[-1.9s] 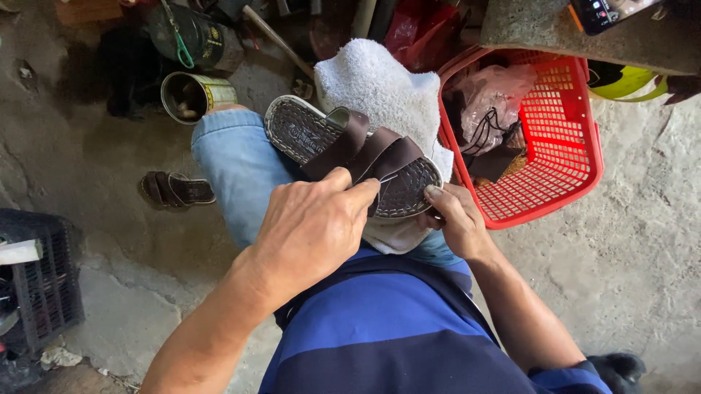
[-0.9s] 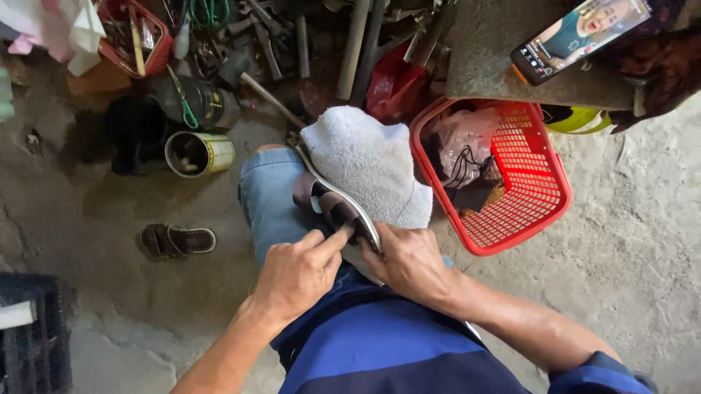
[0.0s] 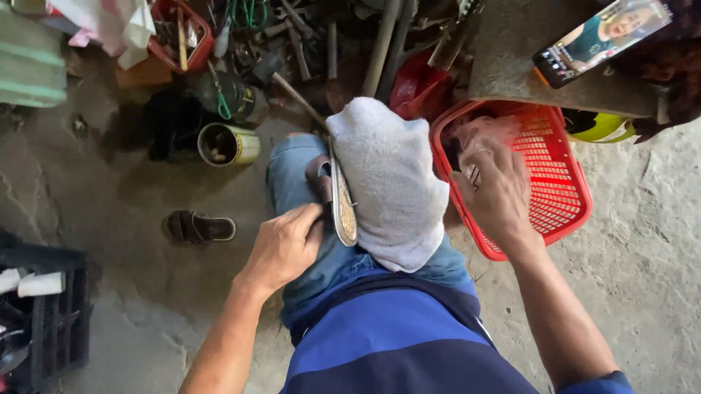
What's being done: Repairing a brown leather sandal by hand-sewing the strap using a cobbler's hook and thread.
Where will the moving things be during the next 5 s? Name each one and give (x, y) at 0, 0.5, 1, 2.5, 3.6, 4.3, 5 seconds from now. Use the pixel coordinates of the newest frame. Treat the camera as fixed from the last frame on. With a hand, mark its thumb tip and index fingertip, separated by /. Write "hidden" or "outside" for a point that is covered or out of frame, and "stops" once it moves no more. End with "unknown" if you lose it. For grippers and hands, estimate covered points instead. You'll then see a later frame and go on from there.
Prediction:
brown leather sandal: (336, 195) (337, 196) (334, 200) (316, 198) (360, 190) (358, 191) (336, 205)
cobbler's hook: (353, 204) (352, 207) (349, 209) hidden (336, 217) (359, 240) (241, 311)
sewing thread: hidden hidden hidden hidden (350, 211) (324, 237) (302, 260)
left hand: (317, 223)/(320, 225) (329, 222)/(324, 228) (333, 226)/(317, 229) (291, 254)/(301, 255) (334, 213)/(327, 210) (355, 229)/(356, 223) (257, 300)/(243, 329)
right hand: (458, 179)/(467, 164) (385, 232)/(377, 236) (361, 230)/(355, 205) (307, 232)/(313, 229) (397, 204)/(405, 232) (390, 210)/(401, 233) (424, 236)/(410, 229)

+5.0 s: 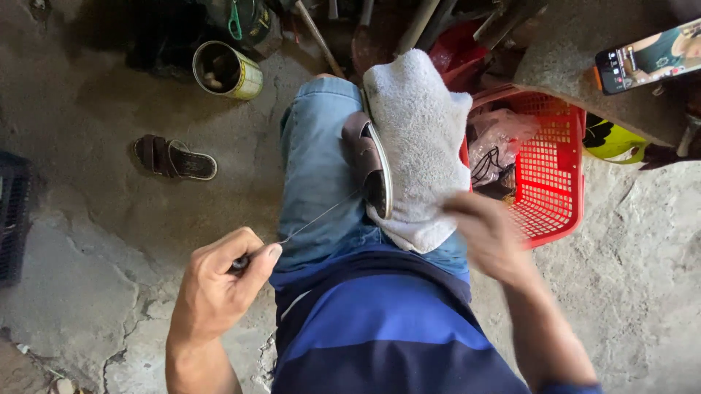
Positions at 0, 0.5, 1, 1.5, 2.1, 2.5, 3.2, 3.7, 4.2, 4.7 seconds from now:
brown leather sandal: (369, 162) (369, 162) (383, 155) (401, 156) (407, 145) (415, 140) (417, 139) (423, 137) (412, 142) (400, 138)
cobbler's hook: (254, 256) (328, 215) (370, 220) (399, 210) (447, 185) (448, 154) (449, 160) (440, 164) hidden hidden
left hand: (275, 247)/(252, 276) (353, 207)/(338, 164) (379, 211)/(393, 195) (405, 204)/(417, 188) (420, 213)/(440, 188) (420, 183)/(440, 157) (424, 190)/(442, 161) (411, 199)/(436, 165) (397, 179)/(424, 164) (397, 175)/(408, 169)
right hand: (452, 216)/(435, 206) (410, 197)/(411, 154) (396, 214)/(403, 168) (425, 202)/(431, 209) (476, 173)/(454, 206) (479, 169)/(472, 202) (479, 170)/(472, 201) (442, 185)/(458, 194) (419, 189)/(443, 202) (411, 185)/(435, 191)

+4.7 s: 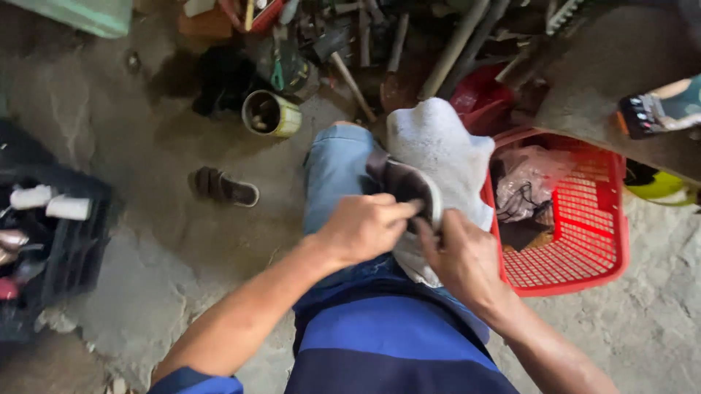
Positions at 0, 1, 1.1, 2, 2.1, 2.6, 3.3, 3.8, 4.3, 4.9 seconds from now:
brown leather sandal: (403, 186) (380, 190) (379, 191) (364, 199) (364, 199) (366, 184) (377, 195) (399, 192) (410, 190) (384, 198)
cobbler's hook: hidden (392, 198) (391, 199) (317, 216) (317, 216) (328, 228) (346, 246) (389, 227) (403, 225) (378, 227)
sewing thread: hidden hidden hidden (352, 209) (351, 209) (357, 217) (366, 228) (398, 202) (420, 199) (444, 217)
left hand: (403, 218)/(414, 212) (369, 207)/(363, 206) (368, 209)/(361, 207) (334, 234)/(309, 228) (328, 234)/(306, 228) (307, 222)/(331, 230) (366, 251)/(361, 256) (369, 225)/(381, 222) (414, 224)/(415, 225) (306, 250)/(303, 253)
right hand: (419, 226)/(443, 233) (416, 214)/(410, 202) (403, 209)/(396, 197) (408, 224)/(399, 198) (378, 219)/(372, 194) (357, 202)/(361, 198) (378, 230)/(393, 179) (418, 227)/(427, 231) (443, 214)/(437, 227) (561, 238)/(552, 249)

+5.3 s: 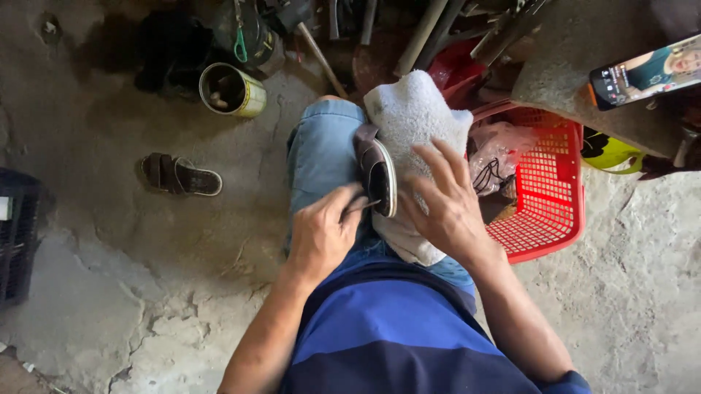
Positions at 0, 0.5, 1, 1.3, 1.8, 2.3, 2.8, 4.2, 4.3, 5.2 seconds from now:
brown leather sandal: (377, 171) (396, 170) (403, 160) (402, 153) (402, 151) (402, 150) (402, 151) (399, 156) (395, 174) (379, 170)
cobbler's hook: (361, 206) (385, 222) (406, 166) (423, 167) (432, 159) (437, 154) (435, 156) hidden hidden (392, 162)
sewing thread: (445, 179) (447, 166) (449, 151) (445, 133) (445, 133) (445, 133) (445, 133) hidden hidden hidden
left hand: (364, 201)/(365, 189) (395, 211)/(409, 195) (380, 186)/(394, 163) (400, 208)/(415, 169) (409, 193)/(425, 162) (414, 187)/(432, 157) (410, 191)/(432, 156) (396, 171)/(409, 168) (384, 184)/(400, 175) (365, 168)/(364, 168)
right hand: (401, 189)/(406, 178) (415, 211)/(420, 190) (465, 181)/(456, 189) (472, 161)/(463, 190) (473, 152)/(459, 183) (472, 151)/(456, 180) (442, 172)/(447, 174) (417, 180)/(442, 191) (405, 187)/(436, 194) (437, 200)/(427, 203)

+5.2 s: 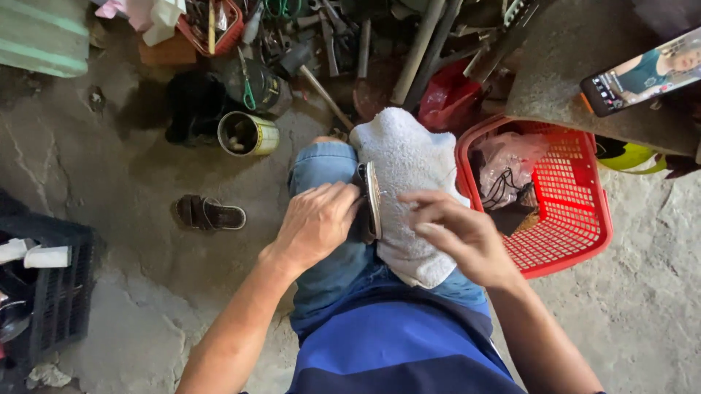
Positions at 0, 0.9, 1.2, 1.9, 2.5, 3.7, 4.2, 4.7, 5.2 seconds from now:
brown leather sandal: (369, 201) (365, 206) (353, 208) (361, 220) (355, 225) (391, 200) (377, 210) stops
cobbler's hook: (380, 194) (304, 217) (280, 224) (319, 219) (312, 223) (377, 221) (334, 246) (285, 246) (354, 248)
sewing thread: hidden hidden (318, 212) hidden hidden (384, 196) (360, 229) hidden hidden
left hand: (355, 202)/(355, 202) (359, 208)/(336, 213) (303, 230)/(271, 231) (329, 233)/(305, 232) (343, 219)/(337, 196) (360, 204)/(375, 193) (345, 251)/(347, 259) (309, 231)/(299, 200) (361, 231)/(372, 219)
right hand: (418, 229)/(411, 232) (395, 209)/(369, 180) (395, 213)/(386, 206) (347, 214)/(337, 195) (337, 199)/(349, 204) (411, 208)/(412, 204) (413, 211)/(404, 207) (450, 199)/(450, 181) (430, 225)/(440, 256)

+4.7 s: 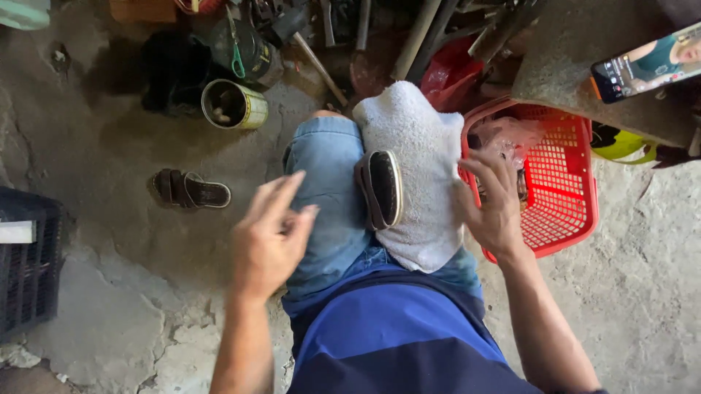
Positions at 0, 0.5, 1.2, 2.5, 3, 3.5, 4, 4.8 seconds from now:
brown leather sandal: (379, 189) (379, 189) (399, 177) (415, 153) (412, 153) (400, 150) (390, 161) (378, 173)
cobbler's hook: (287, 224) (360, 228) hidden (430, 145) (429, 146) hidden hidden hidden
left hand: (313, 209)/(303, 175) (368, 211)/(380, 199) (392, 200)/(396, 182) (404, 178)/(427, 154) (403, 178)/(426, 156) (379, 163)/(406, 151) (364, 164)/(384, 159) (372, 158)/(364, 166)
right hand: (457, 181)/(459, 162) (447, 207)/(453, 240) (411, 213)/(423, 199) (445, 154)/(438, 172) (445, 158)/(440, 175) (414, 163)/(429, 174) (420, 155)/(417, 157) (420, 130)/(420, 128)

